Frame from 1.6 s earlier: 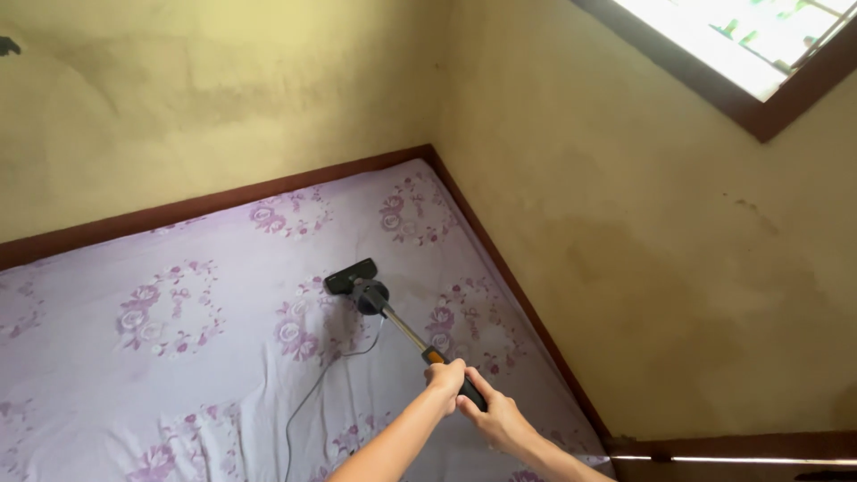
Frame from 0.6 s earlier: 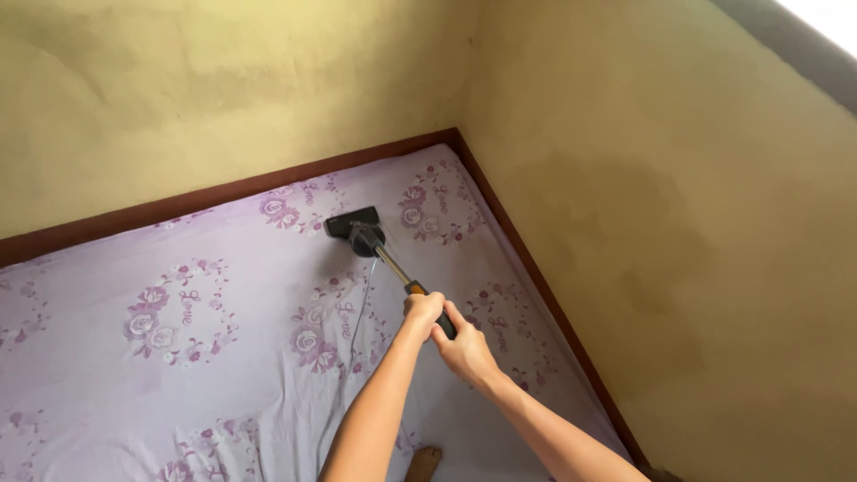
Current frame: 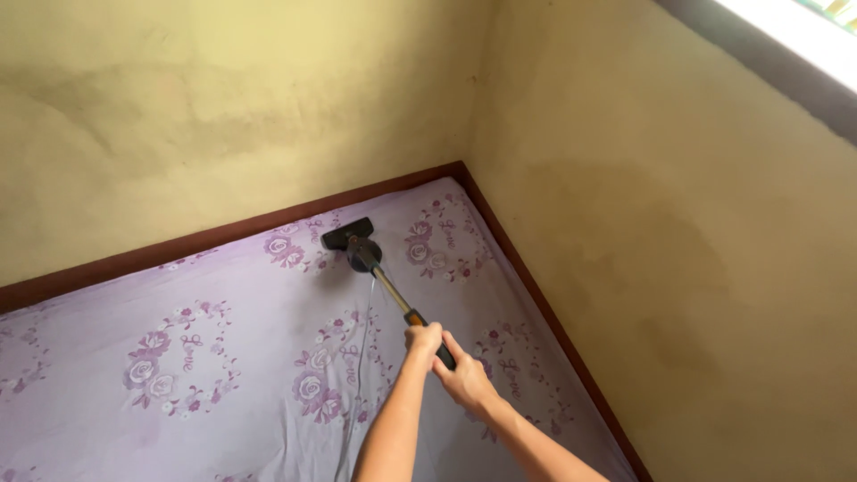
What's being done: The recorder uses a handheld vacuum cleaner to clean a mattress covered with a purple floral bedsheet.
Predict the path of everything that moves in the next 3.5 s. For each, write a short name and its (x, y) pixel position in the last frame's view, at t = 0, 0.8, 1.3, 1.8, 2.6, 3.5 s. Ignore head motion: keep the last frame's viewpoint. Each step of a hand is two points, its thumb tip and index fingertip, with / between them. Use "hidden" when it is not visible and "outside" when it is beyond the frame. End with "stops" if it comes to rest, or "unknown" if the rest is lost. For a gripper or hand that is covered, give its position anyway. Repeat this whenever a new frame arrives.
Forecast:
black stick vacuum cleaner: (367, 258) (447, 330) (432, 304) (407, 244) (437, 266) (450, 265)
left hand: (437, 327)/(432, 334) (565, 405)/(547, 409) (522, 379)/(513, 385) (474, 318)/(468, 325) (522, 352)/(506, 358) (527, 353)/(510, 356)
right hand: (433, 361)/(449, 333) (580, 453)/(587, 416) (532, 422)/(539, 396) (472, 347)/(486, 326) (520, 388)/(531, 362) (517, 382)/(534, 361)

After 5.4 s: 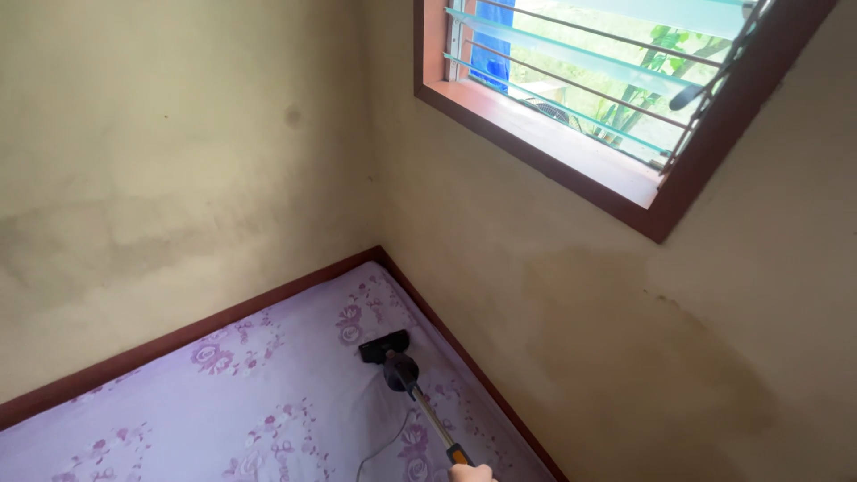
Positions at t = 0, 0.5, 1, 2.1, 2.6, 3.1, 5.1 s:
black stick vacuum cleaner: (403, 375) (397, 353) (372, 300) (401, 330) (418, 375) (427, 417) outside
left hand: (474, 458)/(479, 463) (461, 430)/(461, 436) (431, 366)/(431, 375) (467, 409)/(462, 417) (494, 463)/(475, 467) outside outside

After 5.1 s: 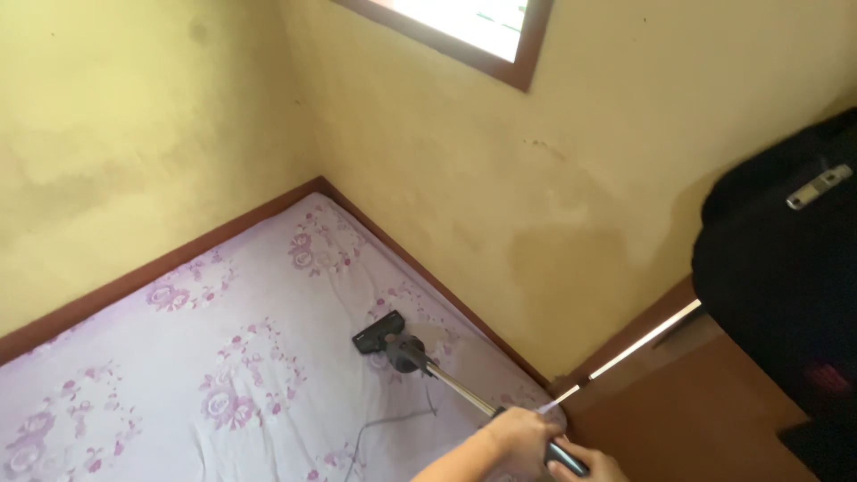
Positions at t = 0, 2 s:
black stick vacuum cleaner: (411, 356) (364, 357)
left hand: (547, 470)/(553, 446) (481, 451)/(477, 435)
right hand: (555, 464)/(562, 440) (498, 460)/(489, 431)

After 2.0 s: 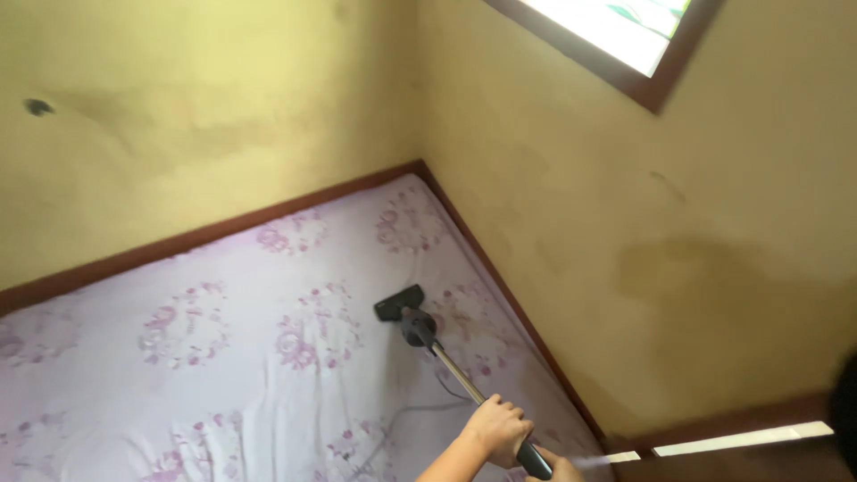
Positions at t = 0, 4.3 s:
black stick vacuum cleaner: (422, 332) (306, 308)
left hand: (514, 461)/(514, 444) (418, 346)/(418, 344)

